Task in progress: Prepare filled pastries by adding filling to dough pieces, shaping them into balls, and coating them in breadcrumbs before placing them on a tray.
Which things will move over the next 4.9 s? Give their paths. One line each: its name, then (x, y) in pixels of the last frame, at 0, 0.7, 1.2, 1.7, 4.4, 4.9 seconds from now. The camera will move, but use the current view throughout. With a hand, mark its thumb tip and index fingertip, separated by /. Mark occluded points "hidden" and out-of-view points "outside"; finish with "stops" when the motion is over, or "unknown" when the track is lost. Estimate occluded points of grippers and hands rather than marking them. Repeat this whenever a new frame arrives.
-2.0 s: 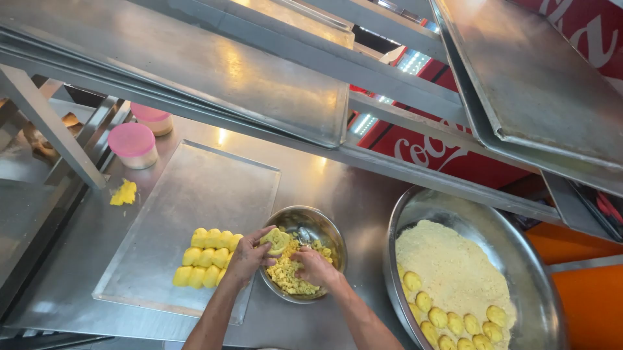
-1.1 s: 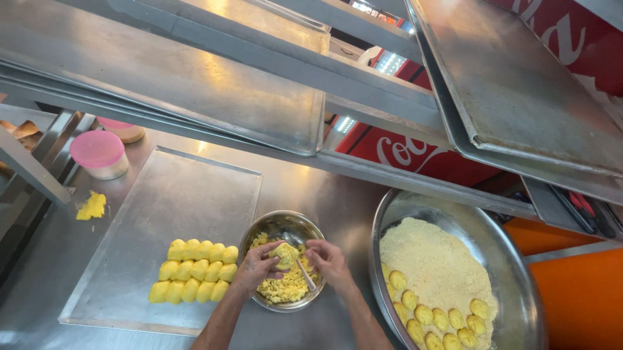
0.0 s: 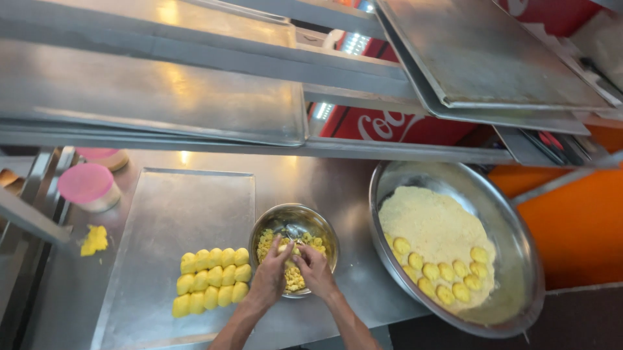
yellow dough piece: (286, 248) (374, 265) (405, 303) (358, 303) (479, 230) (458, 245)
left hand: (278, 266)/(292, 241) (369, 272)/(366, 249) (378, 314)/(368, 300) (358, 302)/(354, 304) unknown
right hand: (294, 256)/(290, 254) (376, 283)/(382, 265) (407, 304)/(409, 306) (380, 297)/(377, 283) (480, 229)/(482, 224) (463, 245)/(462, 239)

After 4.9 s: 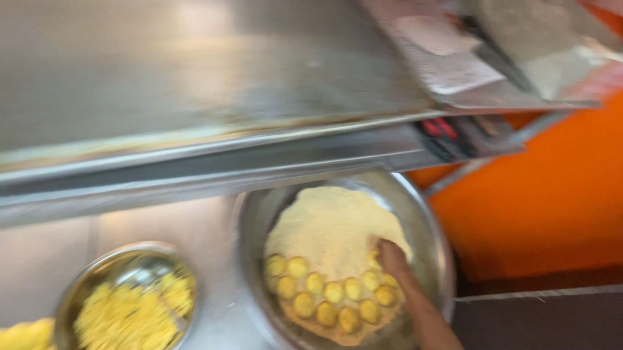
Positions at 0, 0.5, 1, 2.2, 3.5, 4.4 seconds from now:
yellow dough piece: (376, 258) (371, 267) (367, 277) stops
metal spoon: (171, 311) (171, 311) (171, 311) (171, 311) (137, 289) (85, 347)

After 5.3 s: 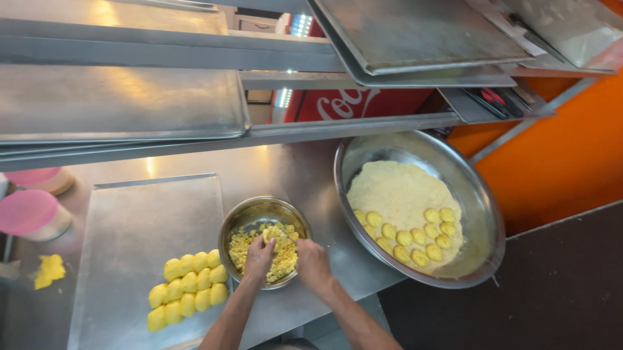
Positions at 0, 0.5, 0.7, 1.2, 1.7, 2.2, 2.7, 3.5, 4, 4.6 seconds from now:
yellow dough piece: (270, 236) (253, 240) (253, 240) (256, 242) (256, 249) (258, 234) (224, 244) (246, 240) (251, 237) (232, 250)
metal spoon: (292, 243) (283, 230) stops
left hand: (272, 239)/(276, 235) (254, 243)/(249, 230) (253, 244)/(250, 231) (256, 246)/(256, 234) (259, 253)/(259, 238) (258, 238)/(251, 221) (219, 247)/(216, 232) (242, 244)/(241, 231) (247, 240)/(244, 225) (226, 251)/(224, 235)
right hand: (304, 253)/(299, 252) (301, 240)/(292, 235) (291, 228)/(289, 232) (257, 240)/(262, 244) (267, 249)/(259, 251) (264, 234)/(267, 231) (264, 235)/(256, 228) (255, 236)/(247, 221) (254, 242)/(256, 235) (255, 261)/(253, 255)

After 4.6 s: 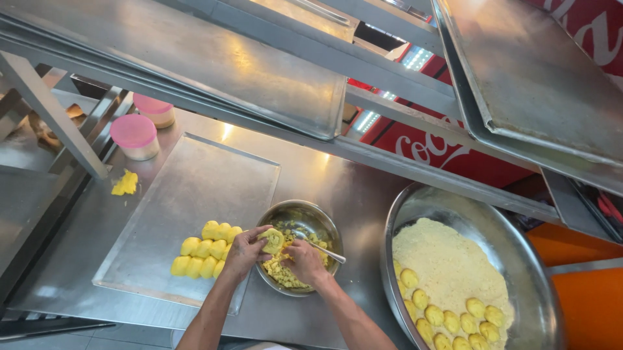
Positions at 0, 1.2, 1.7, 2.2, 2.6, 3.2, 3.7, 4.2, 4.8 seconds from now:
yellow dough piece: (272, 241) (320, 269) (392, 302) (345, 320) (340, 315) (338, 315) (392, 308) (431, 254) (404, 252)
left hand: (267, 239)/(272, 224) (317, 269)/(326, 255) (396, 315)/(403, 297) (336, 333)/(340, 315) (343, 308)/(332, 306) (297, 332)/(298, 330) (396, 315)/(401, 301) (397, 281)/(389, 258) (212, 264)/(204, 250)
right hand: (284, 261)/(285, 255) (326, 274)/(330, 259) (389, 322)/(399, 303) (348, 321)/(351, 327) (369, 303)/(365, 293) (351, 291)/(349, 284) (401, 310)/(405, 302) (435, 254)/(439, 247) (413, 244)/(411, 248)

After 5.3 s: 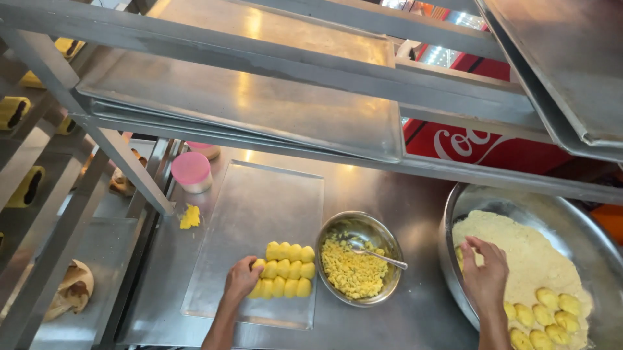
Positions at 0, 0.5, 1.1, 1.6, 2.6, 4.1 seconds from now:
yellow dough piece: (258, 266) (281, 273) (355, 283) (360, 282) (320, 282) (333, 287)
metal spoon: (380, 256) (380, 256) (380, 256) (380, 256) (391, 245) (392, 250)
left hand: (262, 267)/(257, 261) (274, 272)/(275, 265) (357, 287)/(358, 272) (358, 275)/(362, 278) (318, 283)/(320, 271) (329, 287)/(335, 279)
right hand: (464, 245)/(465, 239) (414, 253)/(410, 246) (357, 289)/(354, 276) (365, 277)/(363, 279) (405, 256)/(406, 255) (404, 259)/(404, 263)

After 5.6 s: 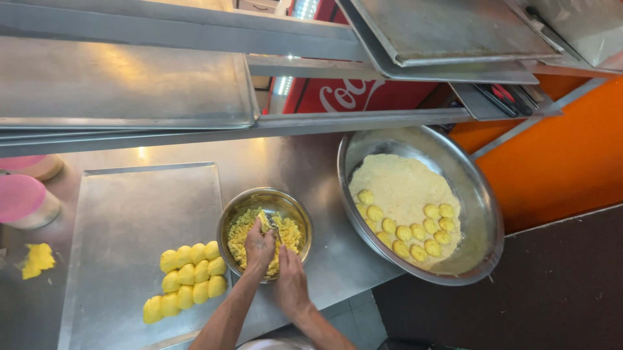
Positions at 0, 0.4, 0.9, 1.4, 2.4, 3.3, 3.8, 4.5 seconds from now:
yellow dough piece: (263, 224) (247, 227) (260, 228) (259, 226) (259, 228) (261, 228) (266, 228) (258, 227)
metal spoon: (277, 235) (278, 229) (292, 230) (305, 231) (305, 231) (305, 231) hidden hidden
left hand: (270, 229)/(255, 215) (250, 233)/(239, 218) (262, 235)/(265, 219) (258, 234)/(254, 222) (259, 233)/(252, 216) (253, 235)/(258, 218) (258, 235)/(262, 219) (254, 229)/(253, 208)
right hand: (287, 268)/(281, 244) (297, 244)/(283, 233) (272, 230)/(258, 222) (267, 230)/(269, 228) (266, 234)/(268, 230) (260, 232)/(269, 216) (268, 233)/(276, 221) (262, 233)/(266, 224)

